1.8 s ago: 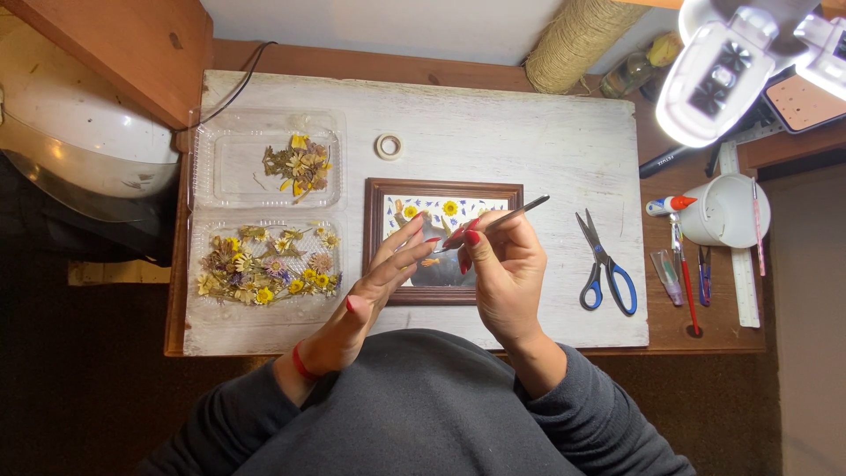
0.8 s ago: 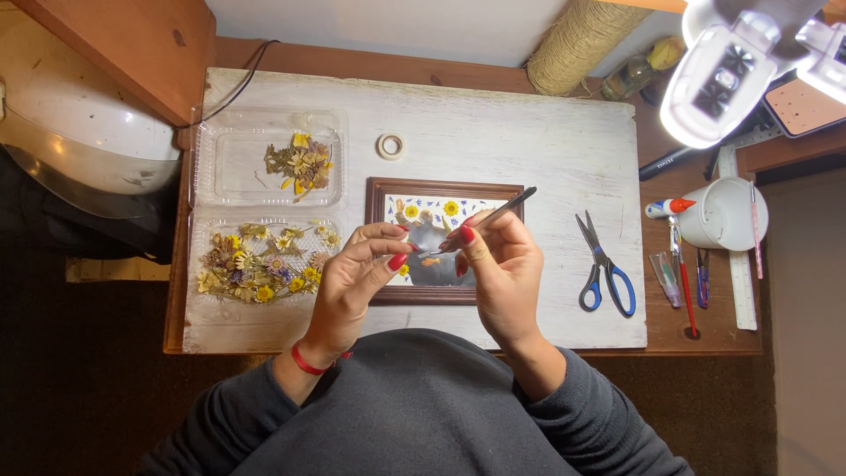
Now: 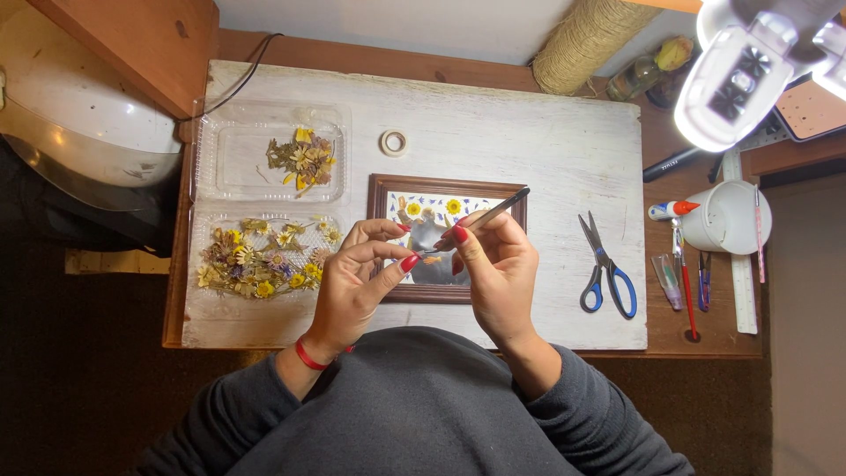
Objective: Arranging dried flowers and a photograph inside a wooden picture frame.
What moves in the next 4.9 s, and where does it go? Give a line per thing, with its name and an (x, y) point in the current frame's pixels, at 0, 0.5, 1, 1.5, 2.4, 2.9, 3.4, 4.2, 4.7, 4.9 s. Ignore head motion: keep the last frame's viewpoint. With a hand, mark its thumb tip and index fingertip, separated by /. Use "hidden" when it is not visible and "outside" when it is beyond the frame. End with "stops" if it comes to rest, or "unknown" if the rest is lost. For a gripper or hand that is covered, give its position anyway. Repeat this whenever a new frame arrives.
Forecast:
metal tweezers: (481, 221) (490, 190) (437, 192) (420, 189) (472, 135) (453, 162) (408, 192) (410, 187) (398, 189) (398, 190)
tiny piece of clear tape: (423, 253) (391, 230) (370, 221) (360, 220) (361, 220) (362, 214) (367, 215) hidden hidden hidden
left hand: (406, 267)/(412, 259) (385, 247)/(392, 243) (358, 236)/(365, 230) (351, 237)/(358, 229) (351, 234)/(358, 230) (353, 231)/(360, 225) (353, 230)/(361, 222) (391, 260)/(387, 239) (407, 267)/(390, 237) (409, 267)/(389, 234)
right hand: (460, 231)/(459, 233) (477, 199)/(476, 195) (430, 203)/(431, 199) (414, 202)/(417, 198) (464, 144)/(466, 147) (443, 170)/(447, 170) (392, 204)/(390, 198) (407, 201)/(408, 202) (399, 205)/(399, 200) (400, 205)/(399, 202)

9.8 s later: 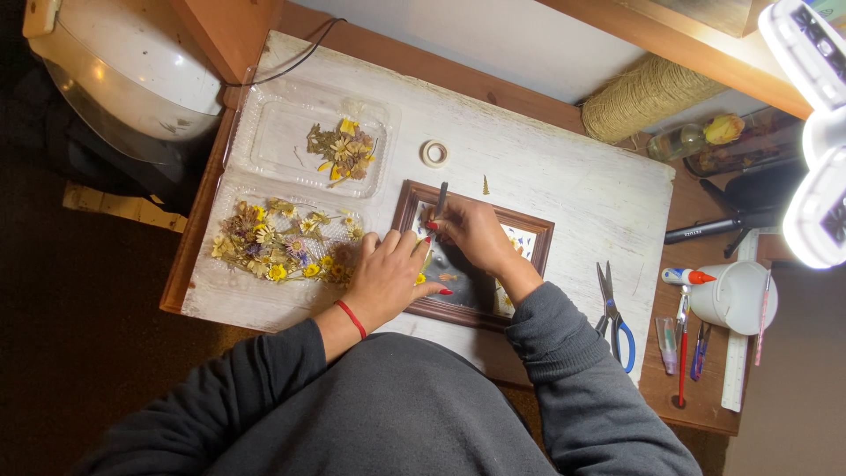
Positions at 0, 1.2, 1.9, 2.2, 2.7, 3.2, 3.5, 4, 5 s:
metal tweezers: (439, 210) (440, 215) (518, 160) (513, 160) (449, 204) (447, 204) (447, 204) (449, 205) (476, 216)
small pointed dried leaf piece: (485, 186) (485, 186) (485, 186) (482, 182) (429, 232) (429, 233) hidden hidden hidden
left hand: (441, 290)/(421, 247) (440, 289)/(420, 244) (438, 291)/(422, 245) (425, 284)/(409, 243) (424, 284)/(406, 239) (433, 290)/(420, 242) (436, 292)/(425, 242) (437, 294)/(429, 238) (438, 300)/(425, 246)
right hand: (437, 224)/(435, 218) (438, 226)/(442, 220) (506, 169)/(508, 175) (503, 170)/(503, 176) (443, 216)/(443, 221) (441, 219)/(442, 219) (441, 218)/(442, 219) (442, 218)/(443, 220) (472, 225)/(470, 229)

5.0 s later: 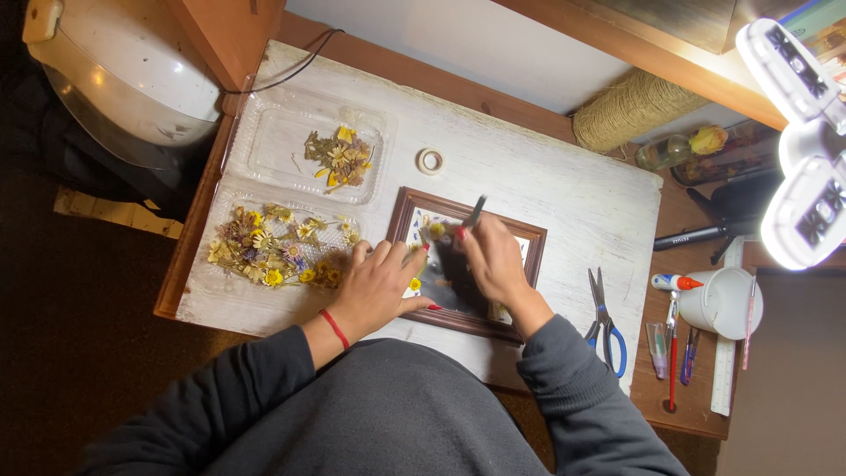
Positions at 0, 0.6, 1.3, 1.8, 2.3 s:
metal tweezers: (469, 222) (426, 250) (434, 242) (562, 206) (605, 250)
left hand: (432, 305)/(420, 251) (405, 284)/(373, 226) (403, 278)/(372, 226) (390, 204)/(397, 189) (437, 167)/(441, 162)
right hand: (465, 231)/(463, 235) (432, 261)/(438, 255) (436, 255)/(437, 250) (557, 208)/(545, 216) (594, 255)/(586, 259)

